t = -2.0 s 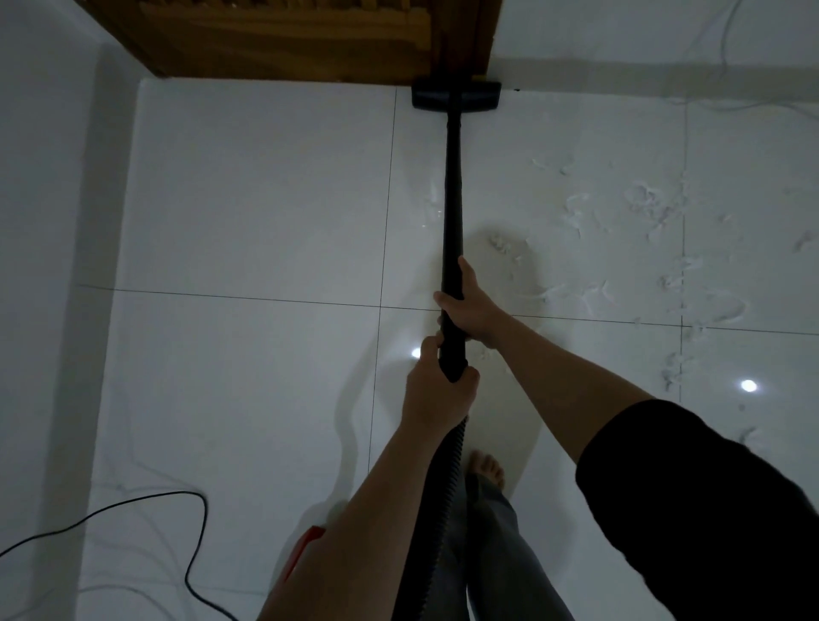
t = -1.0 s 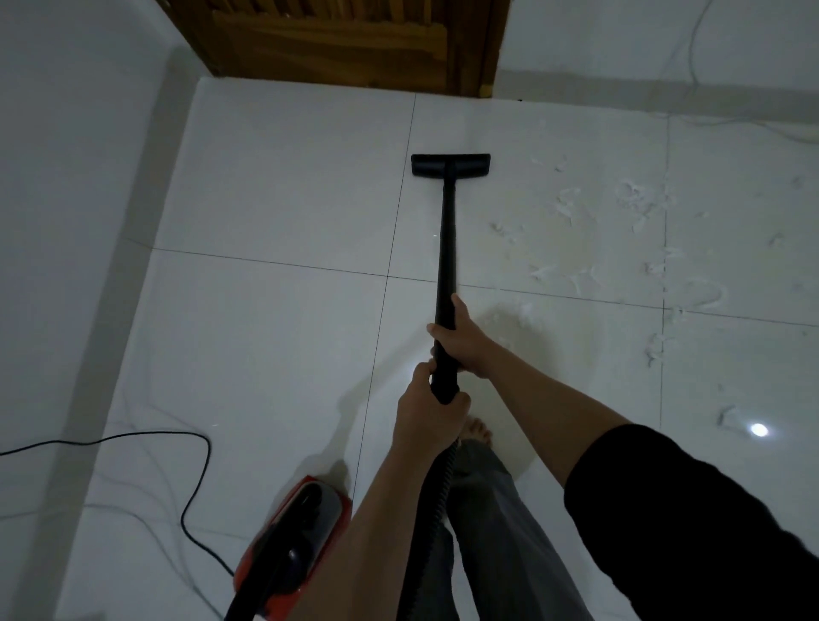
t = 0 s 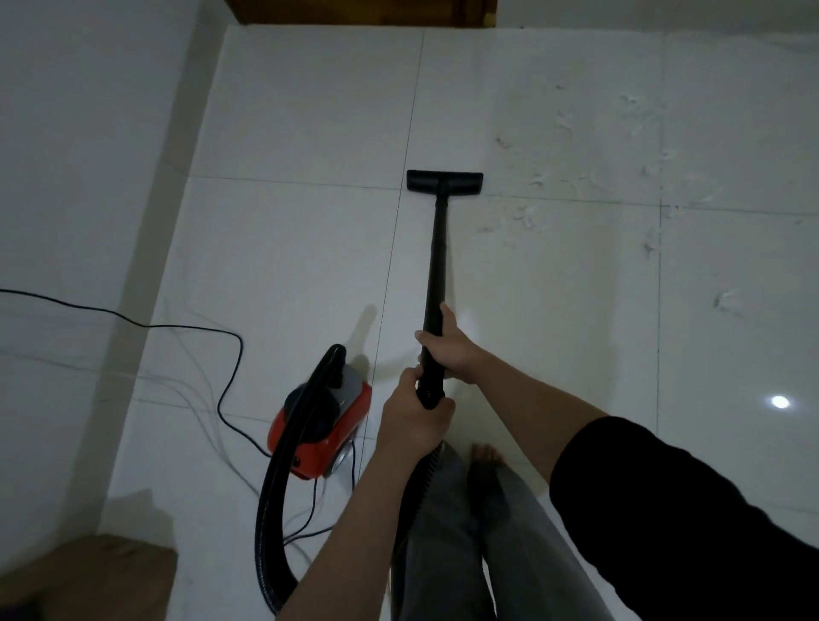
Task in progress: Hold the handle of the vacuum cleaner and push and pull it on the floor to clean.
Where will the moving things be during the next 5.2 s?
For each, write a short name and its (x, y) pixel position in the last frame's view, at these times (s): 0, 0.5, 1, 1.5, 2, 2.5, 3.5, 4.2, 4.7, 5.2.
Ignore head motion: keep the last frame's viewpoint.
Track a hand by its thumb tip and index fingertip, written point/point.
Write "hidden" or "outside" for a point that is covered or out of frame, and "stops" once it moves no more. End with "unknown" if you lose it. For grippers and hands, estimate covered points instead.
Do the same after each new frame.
black vacuum wand with floor nozzle: (438, 275) (423, 357) (384, 466) (385, 502) (426, 578) (532, 595) (540, 431) (561, 324) (549, 255) (550, 193)
left hand: (445, 399)/(435, 374) (436, 508)/(421, 471) outside/(372, 595) outside outside outside (565, 602)/(541, 559) (587, 471)/(568, 441) (567, 382)/(548, 357) (572, 302)/(547, 282)
right hand: (418, 335)/(444, 303) (405, 422)/(431, 381) (367, 524)/(400, 478) (366, 564)/(398, 515) outside/(436, 575) outside/(532, 579) (515, 490)/(537, 446) (536, 388)/(555, 353) (529, 319)/(549, 290) (530, 257)/(549, 232)

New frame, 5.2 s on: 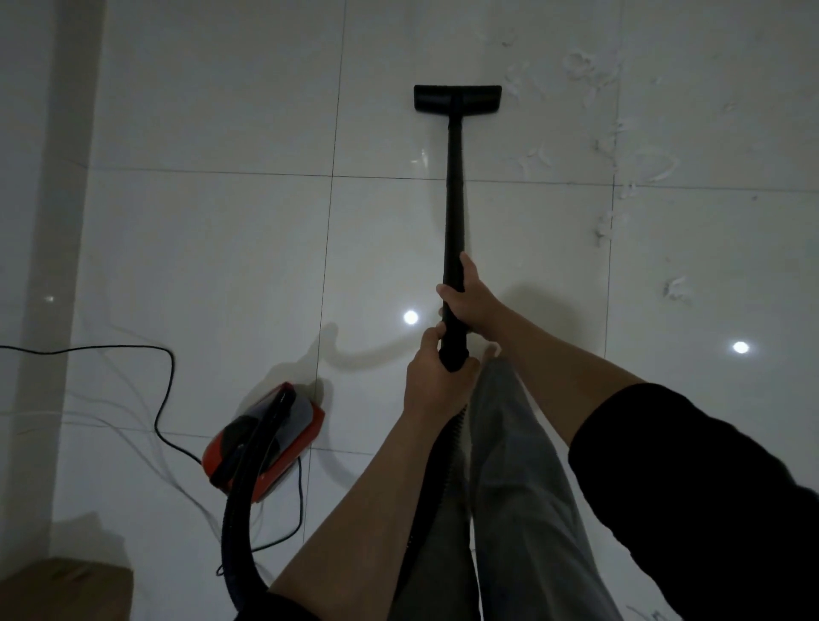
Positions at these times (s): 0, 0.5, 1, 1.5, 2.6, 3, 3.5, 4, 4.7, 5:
black vacuum wand with floor nozzle: (454, 218) (482, 124) (476, 51) outside (467, 5) (480, 68) (470, 190) (439, 310) (444, 490) (441, 557)
left hand: (473, 355)/(450, 327) (500, 255)/(480, 231) (491, 178)/(476, 157) (481, 114)/(465, 99) (483, 119)/(470, 100) (498, 193)/(486, 170) (492, 333)/(469, 305) (451, 467)/(430, 426) outside/(445, 620) outside
right hand: (440, 289)/(465, 253) (465, 202)/(490, 171) (460, 138)/(485, 110) (451, 82)/(476, 54) (452, 88)/(477, 63) (459, 149)/(485, 122) (451, 265)/(476, 231) (423, 378)/(451, 337) (425, 540)/(451, 485) (420, 605)/(448, 545)

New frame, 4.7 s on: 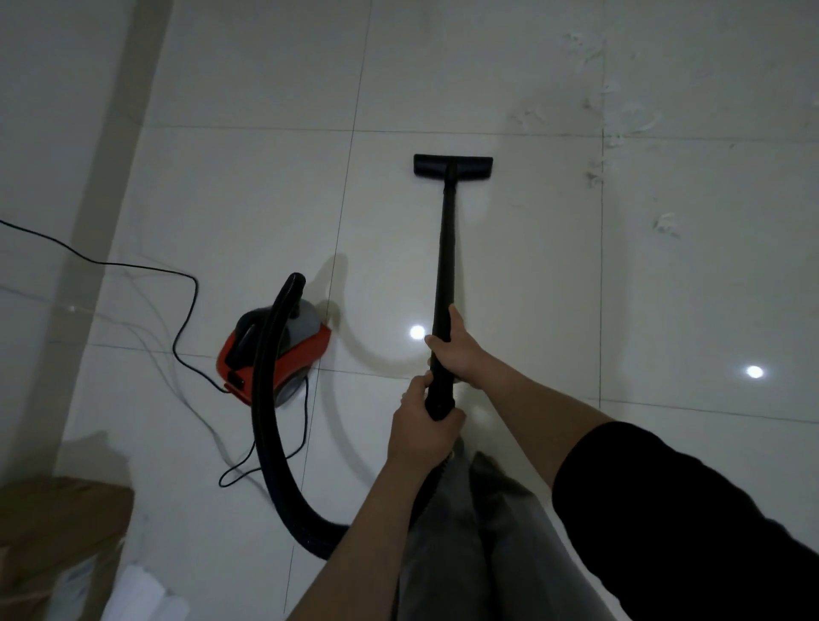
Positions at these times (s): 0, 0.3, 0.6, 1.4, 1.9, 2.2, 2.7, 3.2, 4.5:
black vacuum wand with floor nozzle: (445, 273) (441, 329) (427, 373) (421, 494) (516, 482) (539, 435) (541, 334) (549, 240) (553, 68)
left hand: (460, 409)/(444, 379) (454, 482)/(437, 448) (437, 539)/(418, 494) outside outside outside/(555, 585) (569, 491)/(548, 456) (574, 374)/(552, 349) (578, 166)/(556, 156)
right hand: (427, 336)/(452, 303) (421, 395)/(448, 356) (408, 436)/(439, 395) (405, 550)/(440, 494) (495, 538)/(521, 483) (517, 497)/(539, 447) (521, 401)/(541, 363) (530, 312)/(549, 282) (534, 144)/(554, 123)

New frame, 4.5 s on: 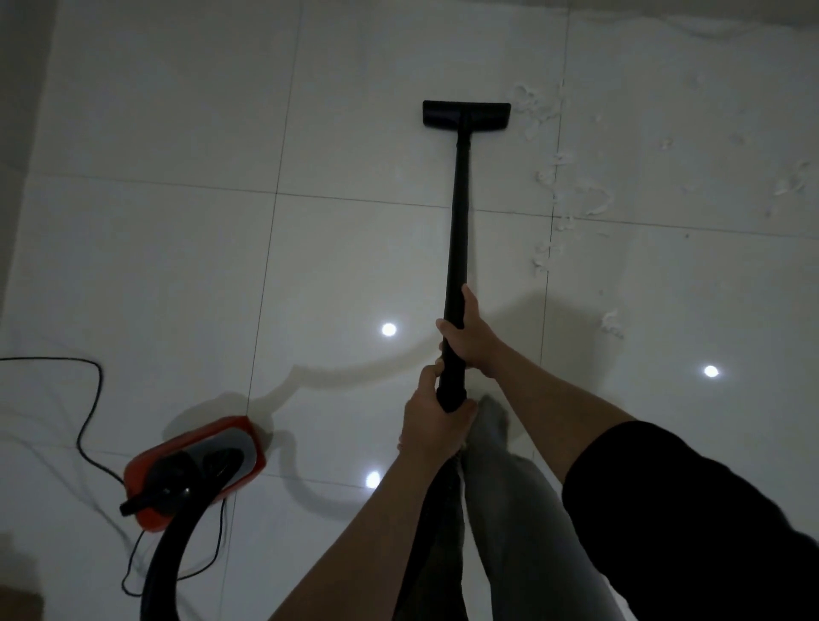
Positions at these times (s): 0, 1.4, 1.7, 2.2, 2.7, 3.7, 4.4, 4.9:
black vacuum wand with floor nozzle: (458, 243) (483, 40) (480, 40) (475, 92) (458, 196) (446, 469) outside outside
red and gray vacuum canister: (195, 471) (195, 471) (195, 471) (195, 471) (195, 471) (195, 471) (186, 495) (205, 521)
left hand: (470, 398)/(451, 367) (482, 175)/(465, 152) (480, 172)/(465, 150) (489, 221)/(470, 197) (474, 339)/(453, 308) outside/(443, 610) outside outside
right hand: (438, 322)/(467, 285) (456, 128)/(480, 105) (455, 125)/(479, 102) (454, 169)/(479, 144) (439, 268)/(467, 236) (425, 525)/(451, 473) outside outside

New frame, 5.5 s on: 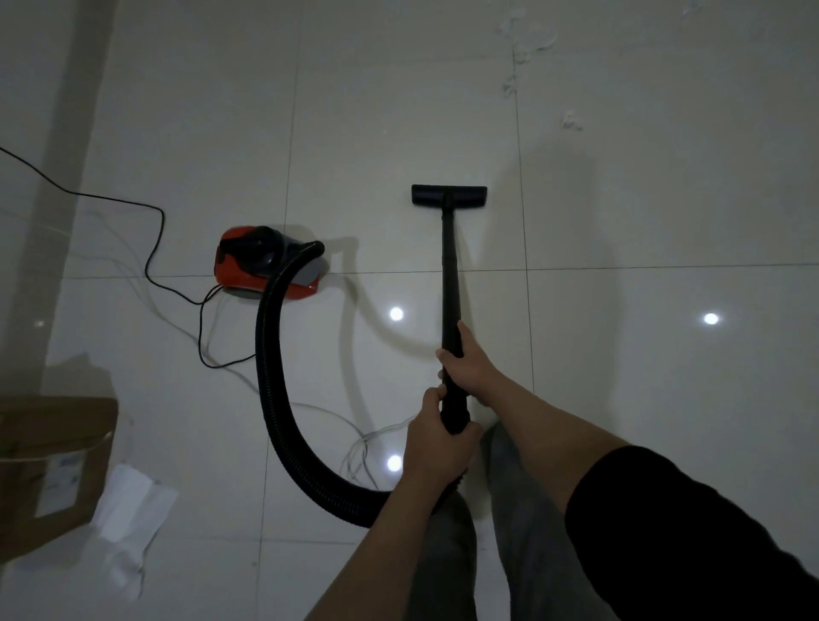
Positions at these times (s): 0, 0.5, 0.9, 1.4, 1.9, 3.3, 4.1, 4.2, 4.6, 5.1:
black vacuum wand with floor nozzle: (450, 292) (521, 262) (555, 203) (550, 133) (544, 61) outside outside outside outside outside
red and gray vacuum canister: (266, 262) (275, 258) (282, 253) (284, 241) (284, 241) (291, 214) (296, 188) (298, 182) (300, 169) (300, 153)
left hand: (474, 424)/(460, 396) (567, 376)/(543, 357) (588, 315)/(571, 290) (587, 229)/(571, 211) (576, 142)/(555, 132) (554, 33)/(536, 30) outside outside outside outside
right hand: (438, 351)/(461, 320) (507, 320)/(525, 291) (532, 265)/(547, 241) (531, 200)/(546, 181) (525, 128)/(541, 114) (520, 23)/(530, 15) outside outside outside outside

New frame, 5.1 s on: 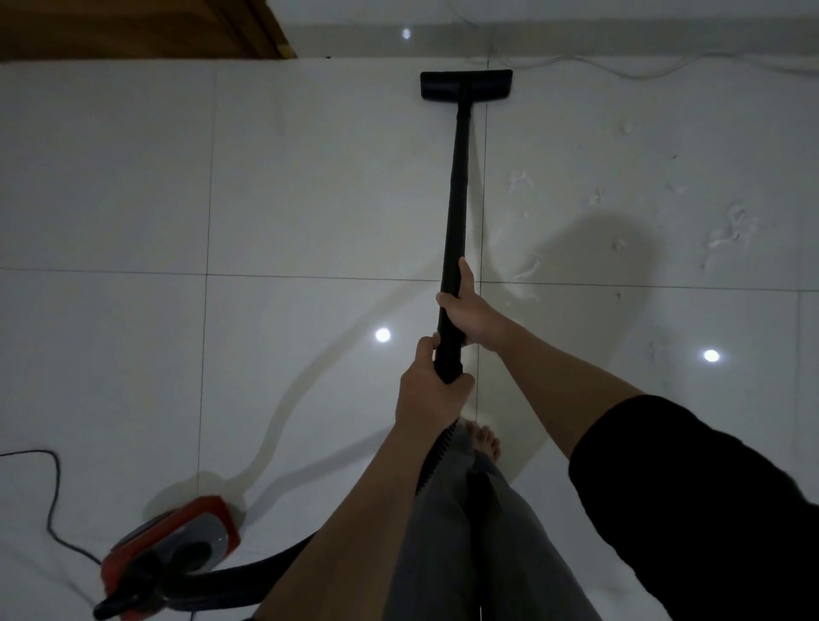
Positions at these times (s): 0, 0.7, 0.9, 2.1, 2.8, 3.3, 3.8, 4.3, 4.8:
black vacuum wand with floor nozzle: (456, 218) (452, 180) (452, 174) (474, 362) (437, 548) outside outside outside outside
red and gray vacuum canister: (169, 554) (173, 533) (172, 543) (172, 543) (172, 543) (172, 543) (172, 543) outside outside
left hand: (466, 375)/(447, 342) (456, 329)/(442, 297) (457, 323)/(439, 292) (505, 543)/(480, 498) outside outside outside outside outside
right hand: (439, 295)/(462, 258) (434, 257)/(457, 222) (433, 251)/(458, 215) (458, 427)/(477, 378) (427, 590)/(450, 536) outside outside outside outside

